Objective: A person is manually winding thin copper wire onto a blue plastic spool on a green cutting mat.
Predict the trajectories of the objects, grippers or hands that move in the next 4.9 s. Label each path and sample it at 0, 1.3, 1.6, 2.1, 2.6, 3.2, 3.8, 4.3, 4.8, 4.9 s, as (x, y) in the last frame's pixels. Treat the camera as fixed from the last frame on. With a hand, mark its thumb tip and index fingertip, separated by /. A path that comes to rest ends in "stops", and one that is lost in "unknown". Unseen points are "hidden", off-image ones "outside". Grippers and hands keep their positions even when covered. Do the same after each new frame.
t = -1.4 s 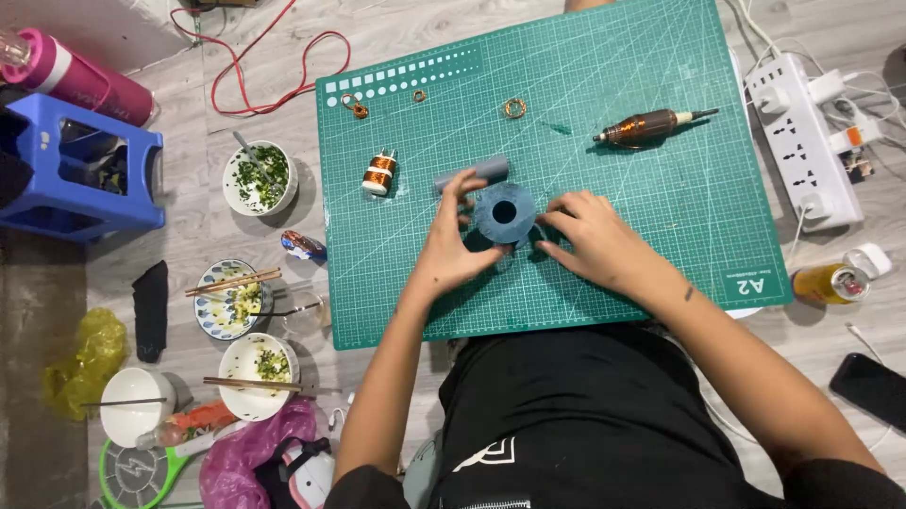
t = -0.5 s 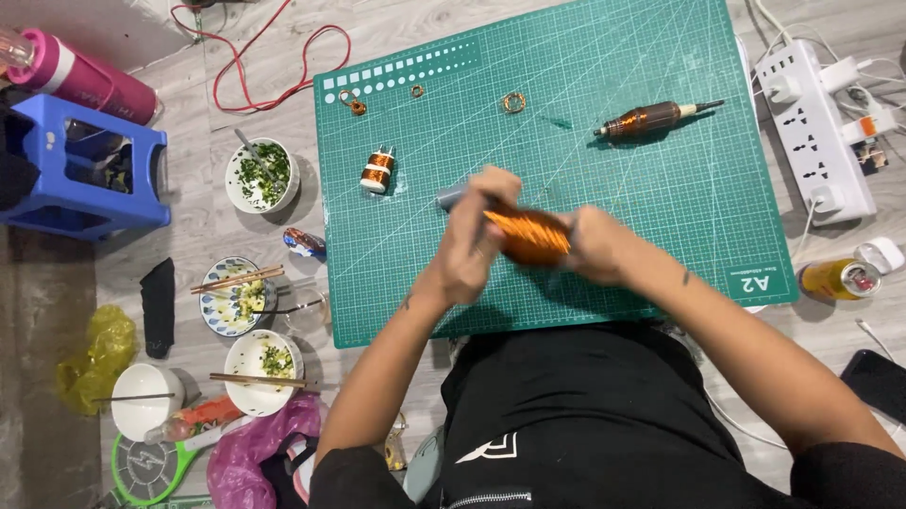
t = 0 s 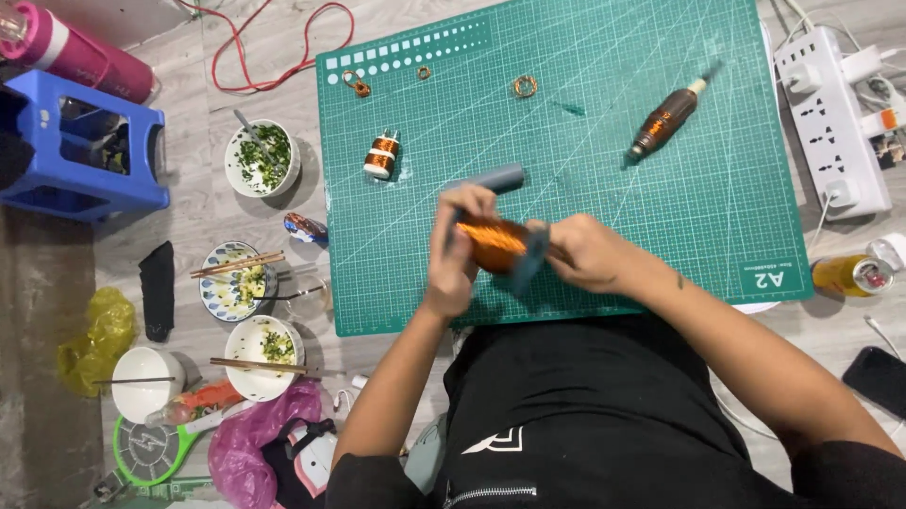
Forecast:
blue spool of copper wire: (498, 246) (513, 228) (513, 225) (489, 220) (490, 221) (497, 224) (500, 226) (501, 230) (499, 248) (504, 250)
left hand: (457, 230)/(482, 216) (545, 246)/(514, 182) (538, 240)/(513, 215) (528, 235)/(504, 220) (537, 238)/(501, 223) (529, 237)/(501, 236) (528, 241)/(505, 232) (537, 249)/(508, 236) (529, 264)/(523, 231) (532, 269)/(526, 236)
right hand: (541, 247)/(531, 255) (566, 193)/(553, 200) (589, 180)/(560, 173) (600, 167)/(571, 144) (585, 186)/(579, 144) (607, 185)/(600, 141) (692, 249)/(627, 158) (573, 216)/(578, 145) (550, 229)/(540, 230) (547, 228)/(540, 233)

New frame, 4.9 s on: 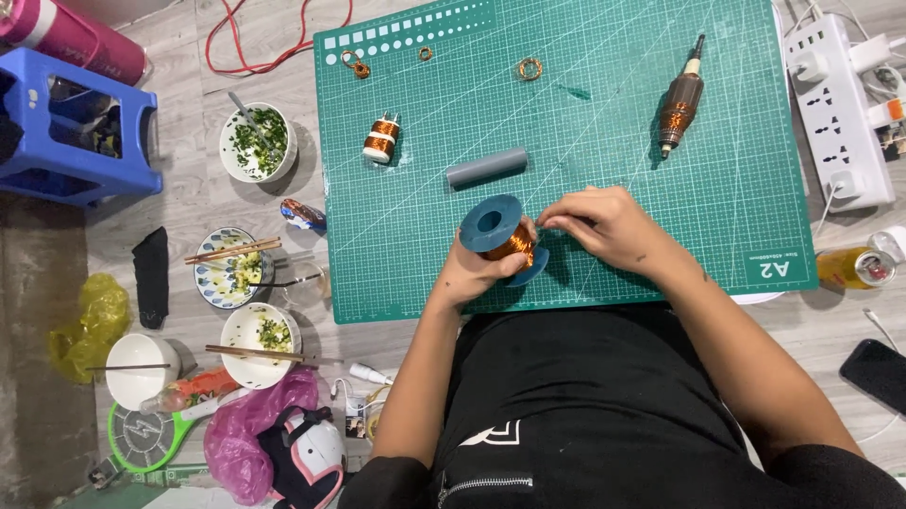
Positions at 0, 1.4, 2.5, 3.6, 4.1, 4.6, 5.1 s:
blue spool of copper wire: (505, 239) (489, 126) (496, 112) (515, 218) (447, 166) (400, 171) (278, 212)
motor armature with copper windings: (679, 106) (679, 106) (679, 106) (679, 106) (679, 106) (733, 185) (739, 88)
left hand: (533, 258)/(528, 225) (476, 94)/(494, 57) (487, 107)/(464, 78) (507, 210)/(502, 179) (420, 148)/(424, 140) (362, 166)/(395, 138) (234, 220)/(258, 187)
right hand: (549, 216)/(542, 222) (523, 151)/(511, 161) (539, 156)/(531, 159) (550, 164)/(555, 176) (513, 210)/(502, 210) (764, 206)/(726, 157) (753, 112)/(741, 51)

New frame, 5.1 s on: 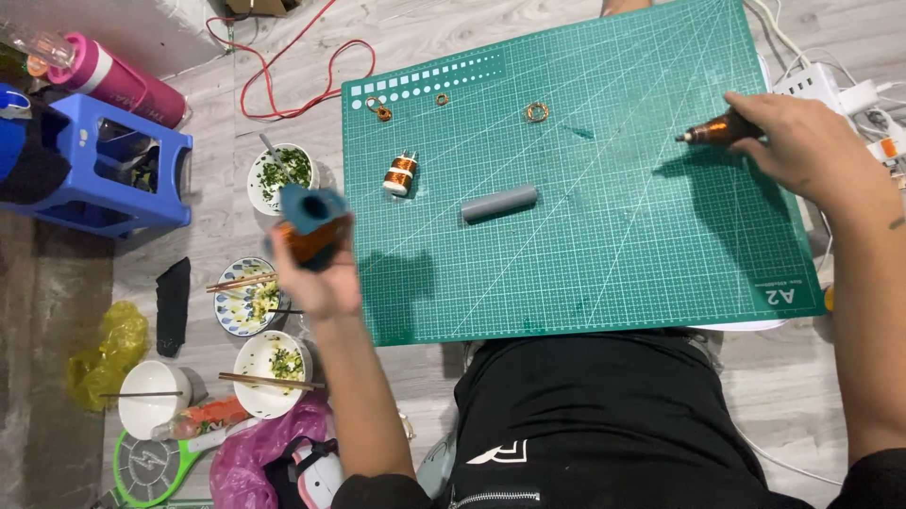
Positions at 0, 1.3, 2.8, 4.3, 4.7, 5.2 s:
blue spool of copper wire: (311, 226) (319, 241) (221, 290) (515, 279) (505, 265) (504, 267)
motor armature with copper windings: (733, 127) (670, 136) stops
loose copper wire ring: (537, 112) (537, 112) (525, 46) (442, 121) stops
left hand: (272, 230)/(295, 203) (270, 246)/(269, 213) (169, 309)/(170, 273) (478, 280)/(486, 233) (472, 250)/(480, 214) (476, 248)/(488, 216)
right hand: (748, 149)/(733, 95) (573, 171)/(545, 104) (514, 46)/(510, 50) (542, 208)/(514, 220) (532, 210)/(511, 218) (543, 227)/(531, 232)

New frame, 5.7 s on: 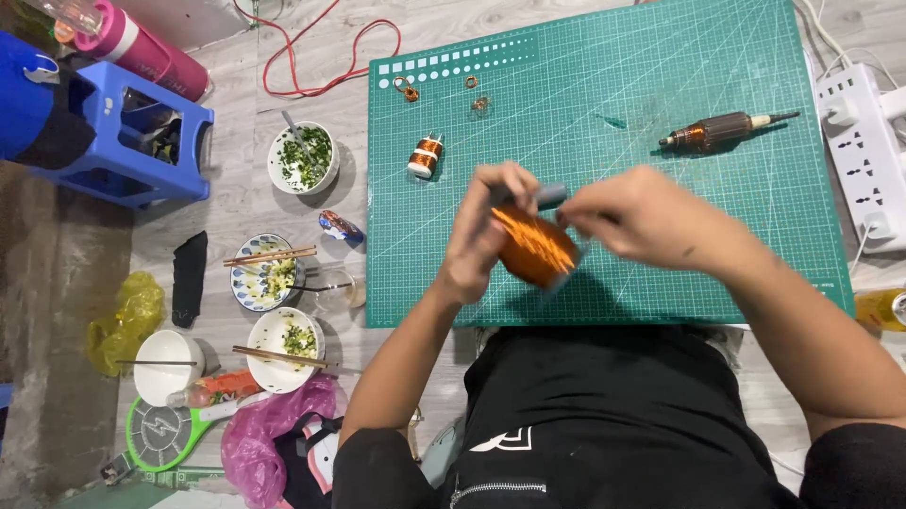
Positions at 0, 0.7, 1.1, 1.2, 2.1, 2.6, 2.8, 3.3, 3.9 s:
blue spool of copper wire: (534, 246) (544, 248) (489, 145) (494, 146) (500, 129) (565, 227) (522, 179) (502, 141) (434, 112)
left hand: (503, 223)/(520, 192) (542, 234)/(551, 199) (460, 139)/(453, 121) (470, 137)/(450, 117) (488, 124)/(466, 99) (554, 227)/(553, 180) (502, 188)/(499, 145) (468, 148)/(464, 131) (410, 127)/(401, 113)
right hand: (587, 225)/(571, 227) (599, 197)/(585, 192) (570, 234)/(568, 248) (580, 247)/(575, 247) (613, 267)/(589, 265) (653, 135)/(625, 134) (564, 208)/(558, 228) (598, 177)/(556, 167) (634, 184)/(624, 139)

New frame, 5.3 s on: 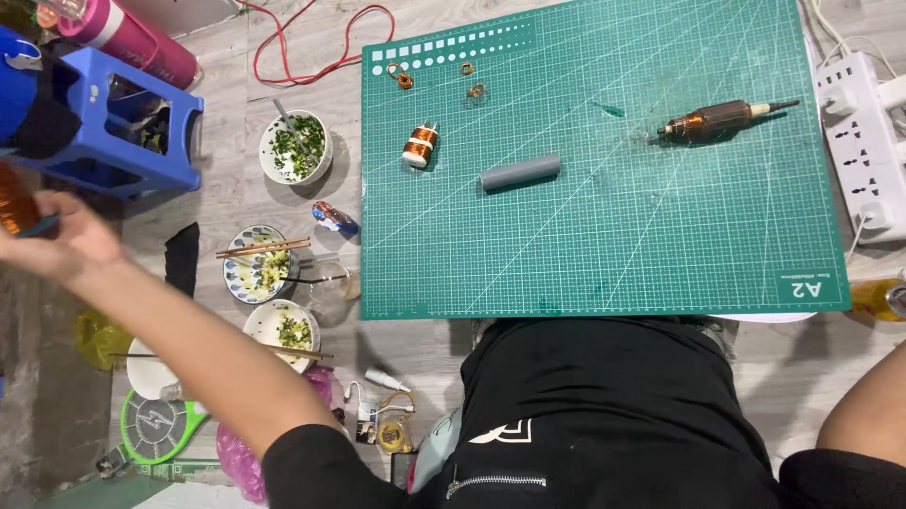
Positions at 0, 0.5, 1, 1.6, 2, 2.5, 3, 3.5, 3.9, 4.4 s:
blue spool of copper wire: (17, 201) (11, 259) (417, 152) (494, 64) (547, 163) (531, 139) (516, 182) (513, 219) (519, 221) (512, 219)
left hand: outside/(1, 197) outside (363, 201)/(367, 127) (499, 86)/(443, 49) (553, 160)/(530, 132) (506, 139)/(500, 113) (537, 192)/(511, 139) (536, 248)/(501, 174) (541, 256)/(531, 210) (524, 238)/(527, 207)

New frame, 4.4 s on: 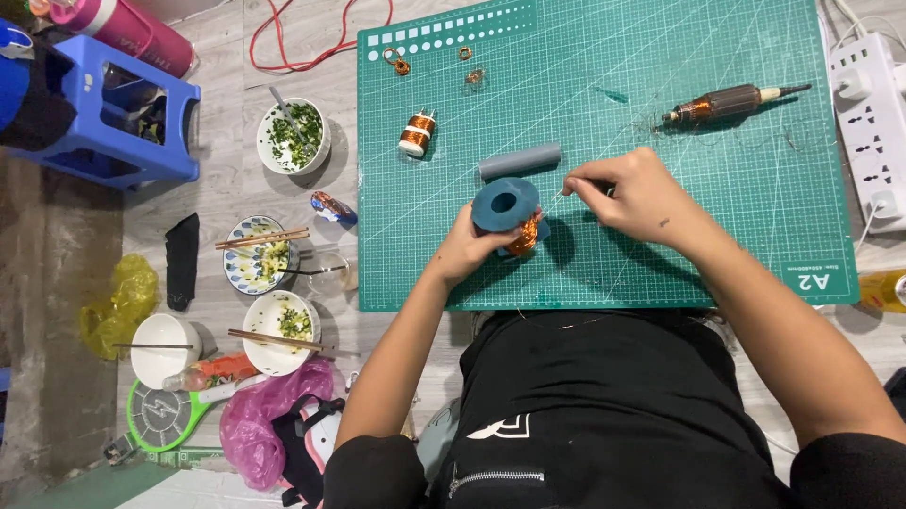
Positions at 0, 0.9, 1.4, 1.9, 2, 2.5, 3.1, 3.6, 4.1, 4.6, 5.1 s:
blue spool of copper wire: (512, 218) (533, 141) (526, 142) (523, 143) (523, 144) (546, 141) (542, 140) (547, 141) stops
grey plastic tube: (520, 161) hidden hidden hidden hidden hidden hidden hidden (545, 202) (541, 229) (541, 229)
left hand: (525, 238)/(528, 206) (567, 162)/(570, 132) (550, 166)/(532, 114) (554, 165)/(554, 130) (555, 166)/(557, 128) (581, 151)/(571, 138) (575, 146)/(568, 123) (581, 147)/(574, 129) stops
right hand: (580, 180)/(565, 187) (630, 108)/(600, 130) (626, 123)/(618, 124) (611, 139)/(609, 162) (613, 145)/(609, 155) (593, 139)/(596, 131) (596, 138)/(594, 115) (593, 144)/(592, 121) (600, 147)/(603, 123) (615, 139)/(613, 120) (602, 139)/(604, 139)

